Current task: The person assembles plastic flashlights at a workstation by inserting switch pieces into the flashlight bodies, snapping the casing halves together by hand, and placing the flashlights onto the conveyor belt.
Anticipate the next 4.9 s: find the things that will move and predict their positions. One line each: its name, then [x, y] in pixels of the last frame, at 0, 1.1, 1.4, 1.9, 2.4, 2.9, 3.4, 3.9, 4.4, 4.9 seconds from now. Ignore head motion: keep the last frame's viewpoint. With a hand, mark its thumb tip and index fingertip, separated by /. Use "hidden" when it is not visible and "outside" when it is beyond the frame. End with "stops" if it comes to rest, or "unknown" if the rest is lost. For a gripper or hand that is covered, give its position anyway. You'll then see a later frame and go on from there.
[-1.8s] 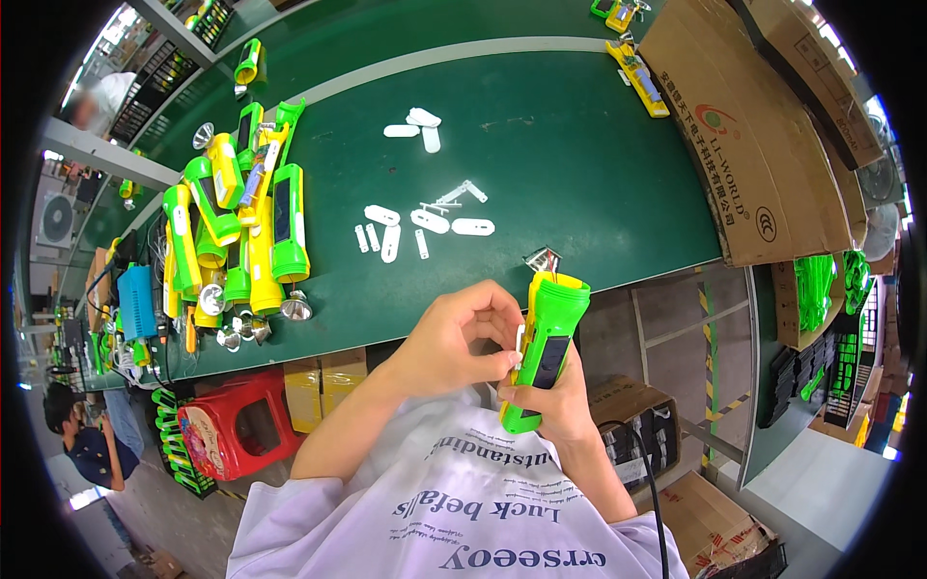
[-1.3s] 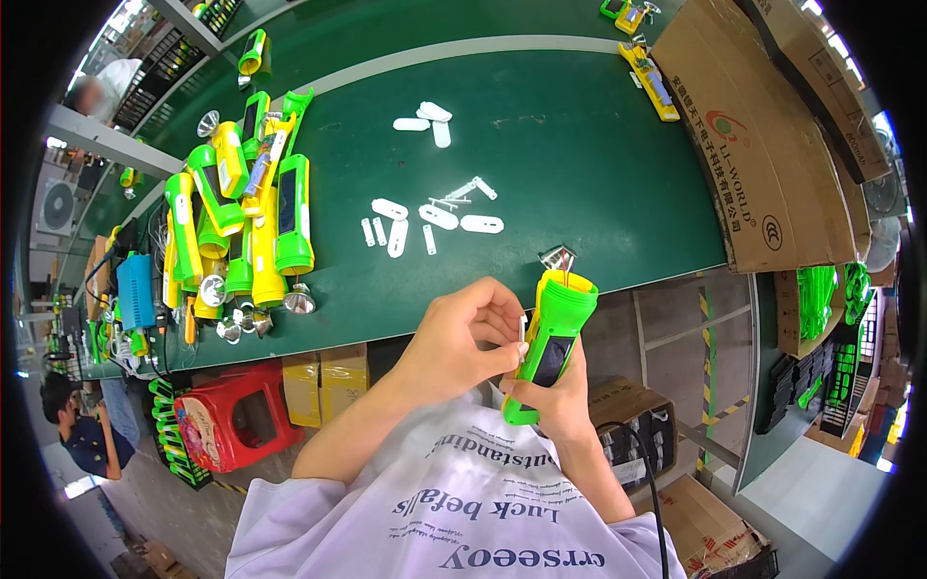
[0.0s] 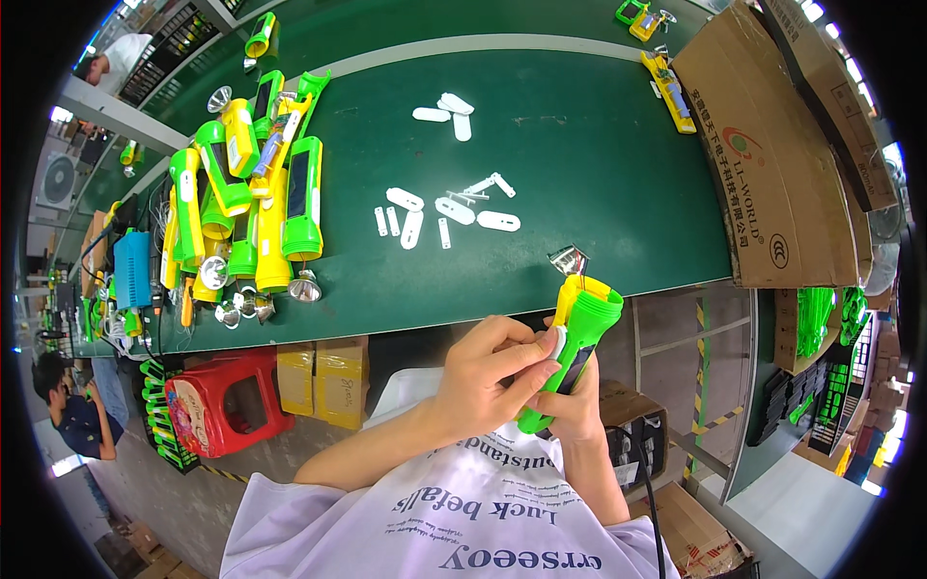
green and yellow flashlight: [572, 352] [562, 353] [563, 355] [533, 369] [559, 371] [573, 378] [576, 367] [586, 366] [584, 364] [605, 358]
white oval switch plate: [556, 342] hidden hidden [541, 372] hidden hidden hidden hidden hidden hidden
small group of white oval switch plates: [449, 113] [449, 113] [449, 113] [449, 113] [449, 113] [449, 113] [449, 113] [449, 113] [441, 150] [451, 173]
left hand: [542, 361]/[551, 340] [567, 380]/[547, 332] [569, 386]/[547, 339] [553, 350]/[552, 318] [537, 334]/[539, 328] [419, 176]/[418, 170] [388, 226]/[380, 216] [426, 159]/[418, 151] [432, 154]/[437, 138] [458, 148]/[456, 130]
right hand: [526, 394]/[547, 330] [511, 383]/[534, 347] [511, 391]/[527, 359] [510, 407]/[500, 378] [541, 413]/[529, 384] [566, 427]/[543, 392] [571, 412]/[546, 377] [579, 407]/[557, 375] [576, 403]/[558, 374] [583, 392]/[570, 366]

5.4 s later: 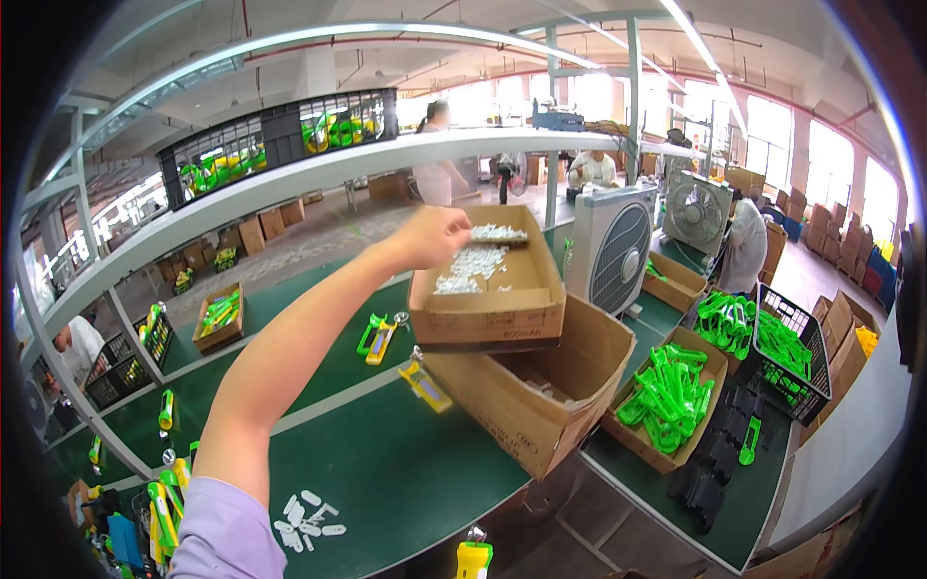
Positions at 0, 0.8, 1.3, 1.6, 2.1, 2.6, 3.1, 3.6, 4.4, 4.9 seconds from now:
green and yellow flashlight: [474, 563] [516, 533] [496, 557] [482, 575] outside outside outside outside outside outside
handful of small white switch pieces: [469, 269] [483, 271] [415, 209] [292, 394] [304, 506] stops
small white switch button: hidden hidden hidden hidden hidden hidden [271, 508] [294, 535] outside outside
left hand: [465, 237]/[460, 234] [506, 273]/[487, 266] [439, 206]/[420, 212] [313, 379]/[300, 383] [298, 479]/[292, 485] [276, 498]/[280, 489] [269, 511]/[274, 503] outside outside outside/[348, 576]
right hand: outside [488, 576]/[485, 567] outside/[473, 573] outside outside outside outside outside outside outside

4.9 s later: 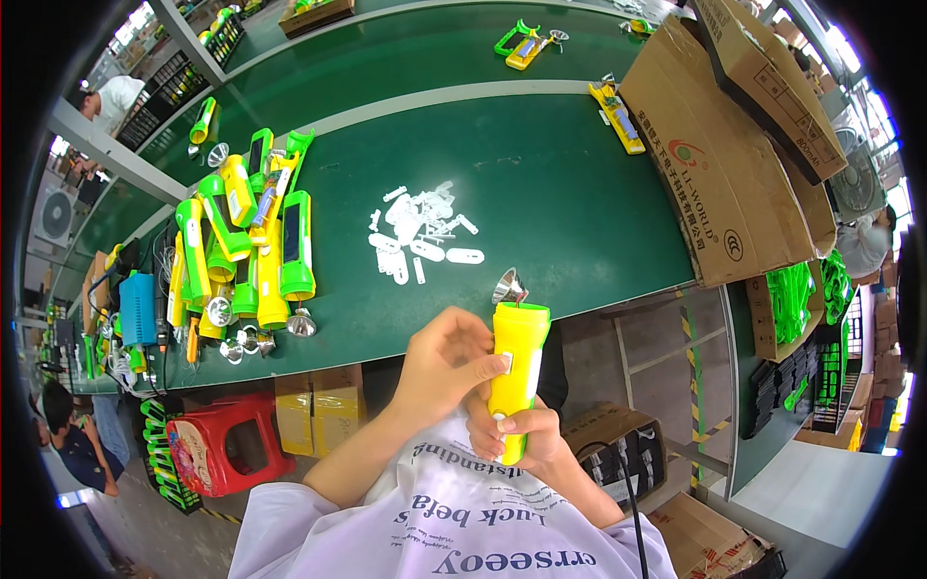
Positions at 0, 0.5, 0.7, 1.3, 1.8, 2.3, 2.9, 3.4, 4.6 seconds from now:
green and yellow flashlight: [516, 379] [511, 377] [514, 372] [522, 364] [479, 372] [466, 373] [524, 388] [632, 411] [641, 408]
left hand: [499, 360]/[491, 336] [508, 355]/[526, 347] [508, 343]/[525, 344] [518, 333]/[535, 331] [475, 350]/[489, 331] [466, 352]/[481, 339] [534, 373]/[552, 333] [633, 374]/[619, 389] [646, 373]/[630, 391]
right hand: [505, 424]/[487, 395] [492, 420]/[480, 395] [494, 410]/[485, 390] [502, 403]/[487, 381] [476, 405]/[459, 391] [470, 404]/[453, 392] [474, 422]/[471, 411] [590, 416]/[573, 405] [595, 424]/[572, 426]

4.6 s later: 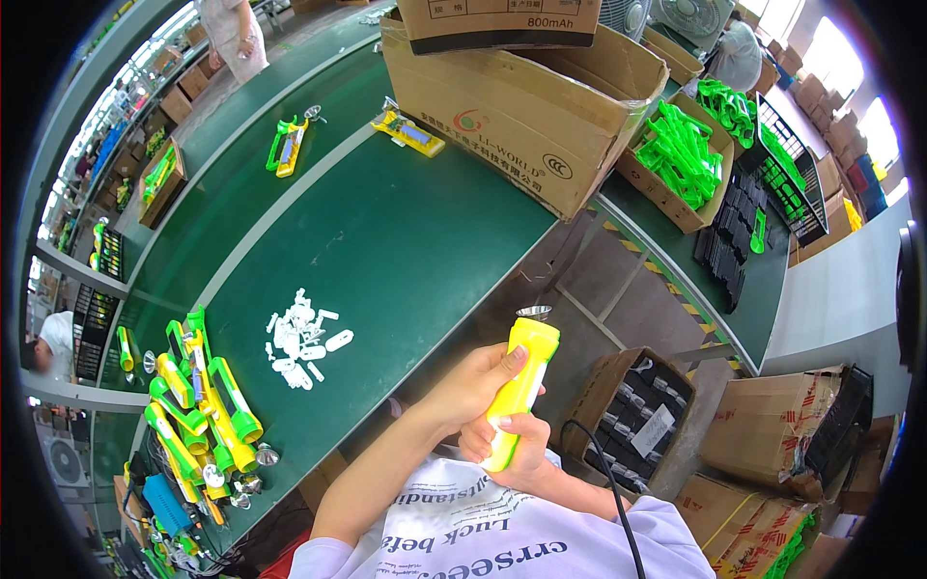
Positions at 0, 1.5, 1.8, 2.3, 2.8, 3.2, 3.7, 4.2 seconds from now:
green and yellow flashlight: [517, 391] [169, 270] [168, 243] [162, 261] stops
green and yellow flashlight: [287, 148] [287, 148] [287, 148] [268, 150] [262, 166] [340, 311] [341, 365] [359, 376]
left hand: [525, 349]/[537, 366] [196, 270]/[195, 288] [188, 248]/[182, 266] [307, 156]/[269, 148] [300, 180]/[274, 170] [384, 352]/[329, 304] [328, 374]/[332, 362] [387, 414]/[349, 374]
right hand: [507, 419]/[490, 431] [419, 315]/[414, 303] [425, 305]/[419, 307] [426, 311]/[421, 311] [413, 312]/[411, 304] [376, 327]/[362, 306] [382, 364]/[371, 348] [374, 381]/[382, 348]

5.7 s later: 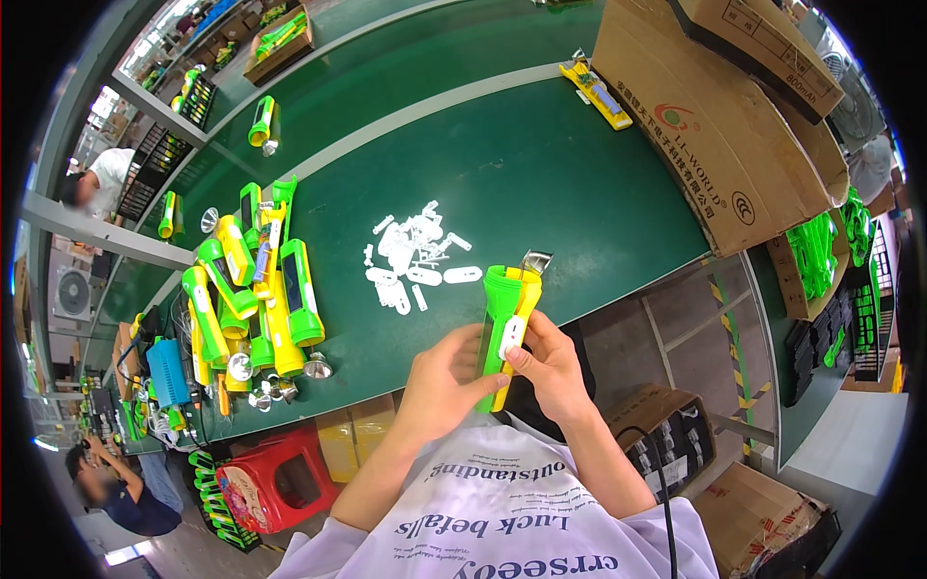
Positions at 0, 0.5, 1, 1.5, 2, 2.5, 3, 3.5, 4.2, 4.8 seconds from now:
green and yellow flashlight: [504, 336] [502, 336] [504, 340] [512, 340] [547, 350] [560, 354] [558, 355] [558, 355] [556, 354] [560, 362]
left hand: [505, 381]/[488, 332] [505, 377]/[484, 329] [506, 386]/[484, 332] [510, 371]/[492, 331] [548, 380]/[514, 373] [414, 280]/[411, 274] [408, 256]/[398, 250] [403, 302]/[413, 298] [461, 339]/[466, 317] [465, 336]/[478, 319]
right hand: [504, 348]/[503, 309] [502, 350]/[502, 311] [499, 359]/[500, 313] [513, 351]/[511, 314] [504, 377]/[539, 330] [522, 389]/[545, 339] [524, 387]/[547, 342] [524, 387]/[545, 342] [521, 391]/[540, 338] [529, 401]/[540, 349]

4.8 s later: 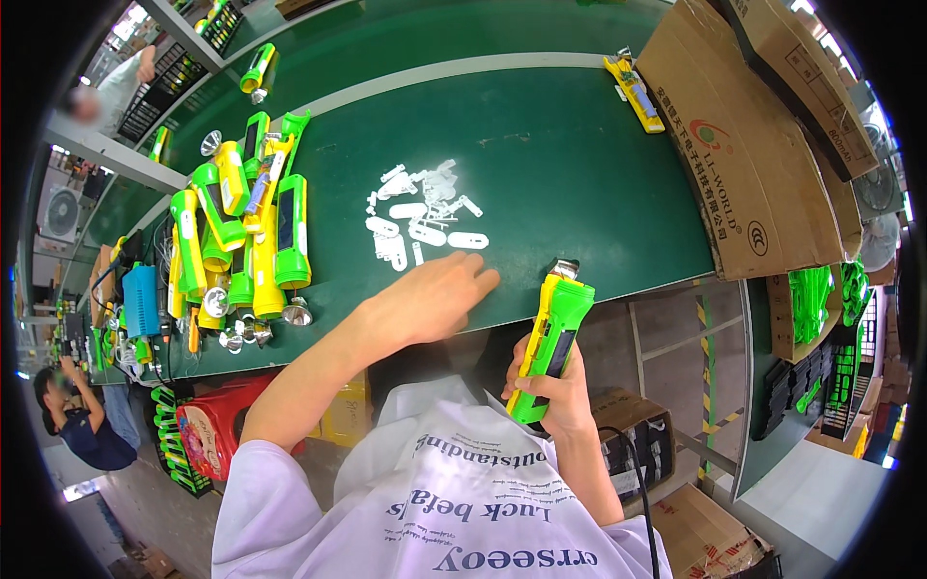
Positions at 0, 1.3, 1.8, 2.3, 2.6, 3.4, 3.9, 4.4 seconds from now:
green and yellow flashlight: [549, 349] [548, 351] [545, 347] [546, 355] [540, 355] [547, 369] stops
left hand: [459, 305]/[476, 289] [537, 345]/[534, 327] [542, 356]/[525, 342] [552, 380]/[532, 339] [552, 368]/[517, 348] [516, 331]/[516, 302] [423, 230]/[416, 220] [457, 267]/[455, 260]
right hand: [515, 383]/[534, 332] [513, 381]/[536, 322] [501, 371]/[532, 341] [498, 384]/[527, 345] [496, 392]/[513, 357] [527, 402]/[515, 377] [542, 402]/[524, 373] [544, 407]/[522, 379]

